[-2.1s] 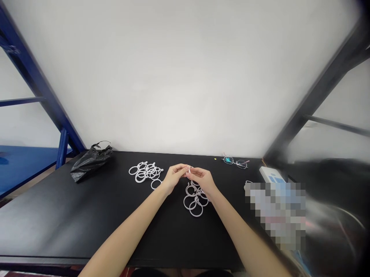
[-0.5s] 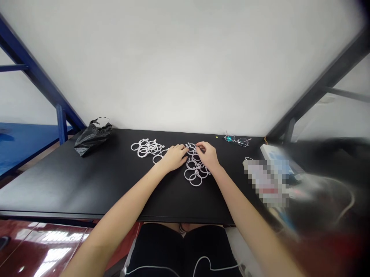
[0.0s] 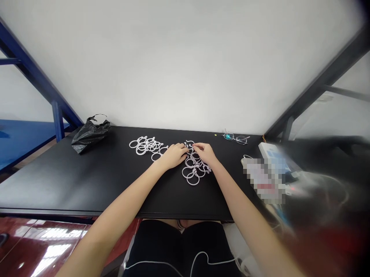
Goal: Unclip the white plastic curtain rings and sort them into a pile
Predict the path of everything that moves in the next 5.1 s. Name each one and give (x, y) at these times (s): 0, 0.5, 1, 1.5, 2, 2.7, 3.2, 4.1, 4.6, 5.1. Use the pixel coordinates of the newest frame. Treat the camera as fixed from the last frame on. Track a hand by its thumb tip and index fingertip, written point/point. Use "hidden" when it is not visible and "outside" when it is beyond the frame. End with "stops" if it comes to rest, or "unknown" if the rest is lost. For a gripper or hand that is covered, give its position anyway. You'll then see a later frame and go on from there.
white plastic curtain ring: (190, 145) (191, 143) (194, 142) (191, 143) (189, 144) (188, 145) (191, 142) (197, 139) (187, 142) (188, 143)
white plastic curtain ring: hidden hidden hidden hidden hidden hidden (183, 145) (186, 152) hidden hidden
left hand: (187, 155)/(188, 153) (186, 154)/(187, 154) (185, 151)/(186, 154) (186, 149)/(186, 143) (183, 149)/(187, 144) (182, 143)/(183, 139) (186, 147)/(182, 147) (190, 151)/(190, 155) (191, 146)/(190, 135) (190, 145)/(192, 139)
right hand: (193, 147)/(191, 146) (195, 145)/(195, 144) (194, 143)/(199, 143) (191, 145)/(196, 145) (189, 147)/(193, 146) (187, 148)/(192, 147) (190, 145)/(195, 145) (193, 142)/(200, 140) (187, 148)/(189, 148) (189, 146)/(191, 143)

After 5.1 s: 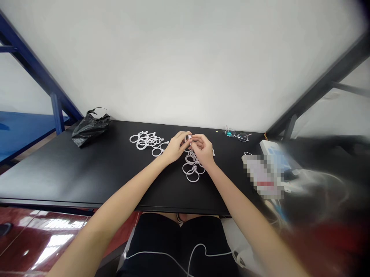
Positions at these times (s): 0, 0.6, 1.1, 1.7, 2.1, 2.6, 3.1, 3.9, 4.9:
left hand: (191, 140)/(193, 135) (191, 143)/(195, 136) (191, 144)/(194, 140) (191, 142)/(192, 140) (171, 138)/(171, 140) (172, 139)/(174, 140) (180, 149)/(187, 148) (178, 145)/(181, 145) (186, 142)/(186, 140)
right hand: (190, 142)/(192, 138) (190, 140)/(191, 139) (191, 140)/(192, 142) (192, 138)/(193, 140) (194, 137)/(194, 137) (194, 139)/(194, 139) (194, 139)/(194, 139) (187, 168)/(183, 173) (186, 142)/(189, 140)

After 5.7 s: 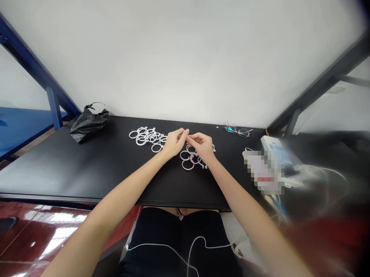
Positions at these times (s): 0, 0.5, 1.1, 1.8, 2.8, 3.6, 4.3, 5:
white plastic curtain ring: hidden hidden (190, 139) (192, 138) (189, 139) (186, 136) (183, 139) (188, 137)
left hand: (188, 130)/(185, 139) (182, 128)/(182, 141) (176, 133)/(171, 137) (175, 132)/(173, 136) (185, 145)/(192, 142) (187, 137)/(185, 139) (186, 134)/(182, 140) (188, 134)/(188, 136)
right hand: (185, 139)/(188, 140) (185, 139)/(184, 139) (196, 138)/(195, 133) (192, 144)/(187, 142) (195, 142)/(191, 140) (194, 140)/(191, 135) (183, 145)/(183, 133) (187, 138)/(186, 140)

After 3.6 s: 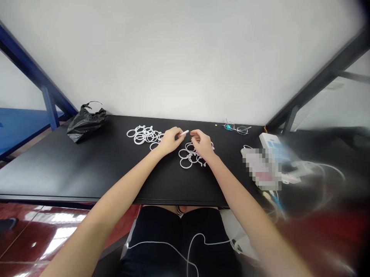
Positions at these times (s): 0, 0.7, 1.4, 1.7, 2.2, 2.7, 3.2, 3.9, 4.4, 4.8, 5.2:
white plastic curtain ring: hidden hidden hidden hidden hidden (198, 146) (198, 145) (195, 136) (186, 135) (181, 134) (185, 135)
left hand: (186, 135)/(183, 138) (184, 132)/(181, 139) (186, 132)/(186, 134) (182, 132)/(181, 139) (182, 132)/(179, 140) (176, 132)/(172, 135) (174, 133)/(171, 136) (181, 136)/(184, 128) (183, 132)/(181, 137) (179, 130)/(179, 135) (183, 131)/(186, 135)
right hand: (193, 138)/(189, 134) (182, 143)/(182, 132) (186, 136)/(185, 138) (182, 138)/(183, 141) (182, 139)/(182, 142) (206, 135)/(200, 132) (202, 143)/(194, 137) (194, 137)/(192, 132) (185, 139)/(188, 133) (184, 140)/(182, 138) (185, 137)/(186, 138)

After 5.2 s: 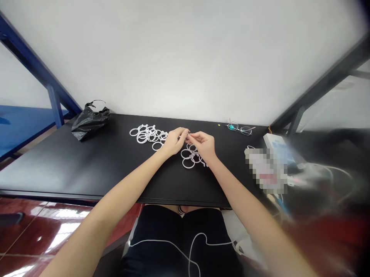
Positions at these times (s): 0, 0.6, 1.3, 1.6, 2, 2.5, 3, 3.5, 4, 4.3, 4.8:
white plastic curtain ring: (188, 135) (186, 135) (174, 138) (174, 138) (174, 138) (174, 138) hidden hidden hidden hidden hidden
white plastic curtain ring: hidden hidden (191, 146) (191, 146) (191, 146) (191, 146) (191, 144) (191, 140) stops
left hand: (186, 130)/(189, 134) (186, 130)/(186, 137) (180, 127)/(176, 129) (178, 127)/(174, 129) (178, 130)/(172, 132) (177, 128)/(178, 129) (190, 145)/(192, 146) (192, 146)/(193, 140) (188, 143)/(190, 136) (186, 141)/(192, 136) (187, 142)/(193, 138)
right hand: (188, 136)/(189, 137) (187, 135)/(188, 136) (197, 129)/(198, 131) (196, 135)/(195, 135) (194, 141)/(191, 139) (194, 142)/(191, 140) (197, 143)/(191, 139) (198, 137)/(195, 135) (192, 139)/(192, 135) (191, 139)/(189, 138) (190, 139)/(190, 140)

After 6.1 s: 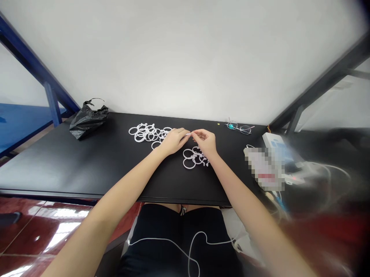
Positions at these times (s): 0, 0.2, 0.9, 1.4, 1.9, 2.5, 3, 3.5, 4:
white plastic curtain ring: (190, 135) (190, 136) (188, 134) (189, 135) (182, 130) (161, 126) stops
white plastic curtain ring: hidden hidden hidden hidden (197, 151) (198, 142) (193, 140) (193, 136) (191, 135)
left hand: (190, 136)/(191, 136) (190, 136)/(191, 137) (189, 135)/(189, 137) (190, 136)/(190, 137) (183, 131)/(185, 132) (164, 126)/(166, 129) (178, 130)/(182, 128) (200, 143)/(198, 132) (197, 144)/(197, 137)
right hand: (192, 133)/(192, 134) (192, 134)/(192, 134) (191, 133)/(190, 134) (192, 134)/(191, 134) (193, 132)/(192, 133) (199, 135)/(198, 136) (193, 142)/(192, 138) (193, 131)/(195, 129) (191, 132)/(192, 134)

